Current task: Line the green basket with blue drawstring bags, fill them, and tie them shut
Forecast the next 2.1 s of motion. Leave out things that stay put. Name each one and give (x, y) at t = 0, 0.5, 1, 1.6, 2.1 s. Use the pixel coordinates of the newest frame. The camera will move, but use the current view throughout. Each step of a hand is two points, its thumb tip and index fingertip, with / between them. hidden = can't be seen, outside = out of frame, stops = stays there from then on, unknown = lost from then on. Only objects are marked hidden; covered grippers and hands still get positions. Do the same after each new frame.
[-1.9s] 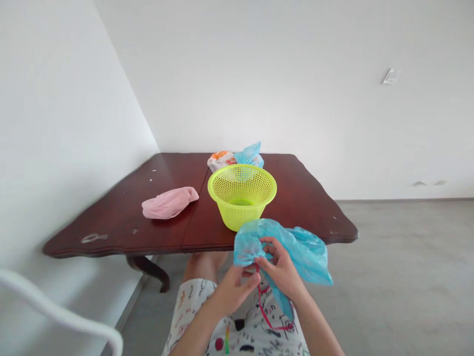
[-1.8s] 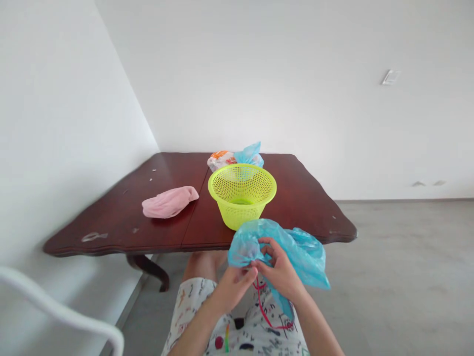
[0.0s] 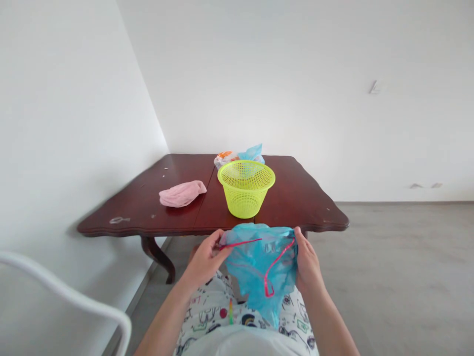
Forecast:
blue drawstring bag with red string: (259, 265) (262, 276) (247, 265) (237, 290) (239, 285)
left hand: (232, 246)/(231, 246) (244, 270)/(241, 230) (234, 232)/(236, 239) (233, 242)/(235, 246) (212, 281)/(214, 280)
right hand: (294, 226)/(287, 236) (268, 245)/(271, 243) (283, 244)/(278, 237) (252, 266)/(250, 255) (312, 275)/(298, 268)

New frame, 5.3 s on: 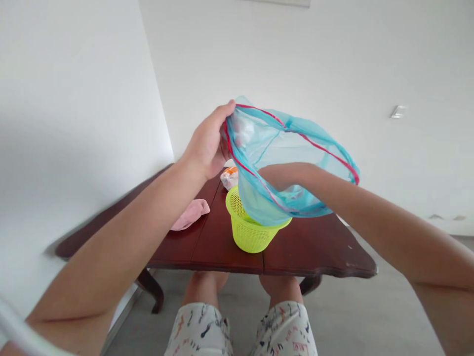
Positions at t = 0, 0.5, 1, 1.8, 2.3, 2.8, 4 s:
blue drawstring bag with red string: hidden (251, 197) (244, 208) (273, 201) (266, 208) (260, 220) (263, 209)

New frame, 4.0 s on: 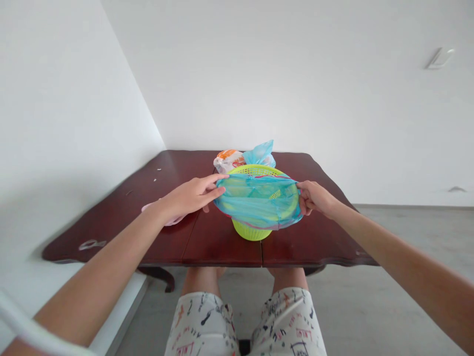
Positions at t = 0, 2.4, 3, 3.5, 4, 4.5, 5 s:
blue drawstring bag with red string: (257, 201) (258, 199) (259, 196) (260, 196) (260, 197) (264, 195) (262, 192)
green plastic basket: (254, 206) (254, 206) (254, 206) (254, 206) (259, 206) (264, 202) (262, 203)
left hand: (225, 192)/(229, 177) (241, 183)/(247, 182) (253, 218)/(238, 217) (250, 179)/(252, 164) (227, 169)/(247, 175) (259, 241)/(240, 223) (250, 233)/(239, 223)
right hand: (295, 187)/(298, 201) (259, 208)/(248, 192) (247, 195)/(253, 189) (262, 179)/(260, 173) (272, 166)/(270, 161) (257, 226)/(270, 233) (242, 221)/(246, 233)

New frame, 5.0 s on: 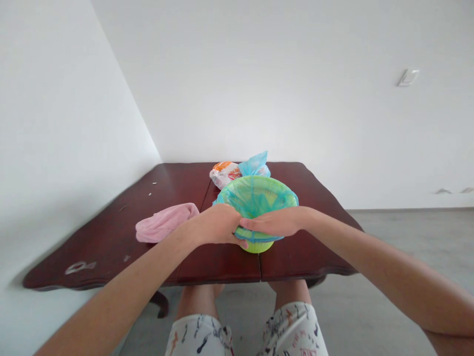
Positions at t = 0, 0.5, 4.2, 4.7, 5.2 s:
white and orange plastic bag: (225, 174) (225, 174) hidden (259, 188) (265, 207)
right hand: (239, 234)/(243, 246) (305, 242)/(298, 234) (298, 255)/(295, 245) stops

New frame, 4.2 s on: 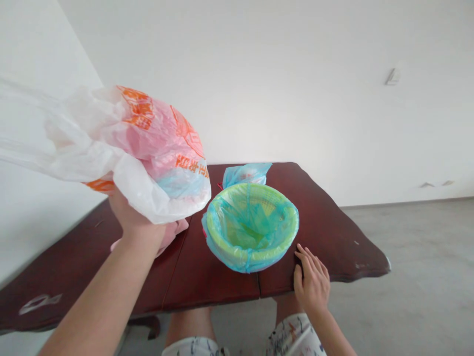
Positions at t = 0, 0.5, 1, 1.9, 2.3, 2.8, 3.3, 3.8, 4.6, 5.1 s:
white and orange plastic bag: hidden (254, 195) (262, 215) (255, 224) (256, 228) (255, 228) (248, 224) stops
right hand: (299, 264)/(295, 253) (298, 265)/(295, 253) (297, 265)/(295, 253) (298, 265)/(295, 252) (298, 265)/(295, 253) (298, 265)/(294, 252) (291, 258)/(296, 245) (295, 253)/(291, 252) (299, 205)/(294, 205) (293, 191)/(288, 193)

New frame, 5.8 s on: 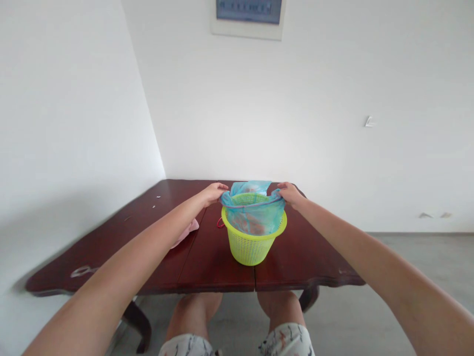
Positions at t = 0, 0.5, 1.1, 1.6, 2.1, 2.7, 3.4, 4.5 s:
blue drawstring bag with red string: (253, 213) (255, 206) (254, 214) (252, 223) (252, 219) (257, 215) (255, 222) (250, 229)
white and orange plastic bag: (250, 222) (250, 220) (253, 228) (252, 234) (251, 234) (251, 233) (252, 238) (248, 242)
left hand: (233, 186)/(229, 189) (213, 175)/(216, 169) (211, 177)/(208, 183) (214, 172)/(214, 178) (216, 174)/(216, 177) (264, 162)/(260, 150) (278, 165)/(255, 185) (261, 181)/(278, 161)
right hand: (273, 189)/(276, 187) (287, 186)/(290, 188) (296, 206)/(297, 200) (286, 215)/(295, 225) (287, 208)/(293, 211) (275, 156)/(285, 166) (268, 169)/(268, 172) (255, 171)/(253, 185)

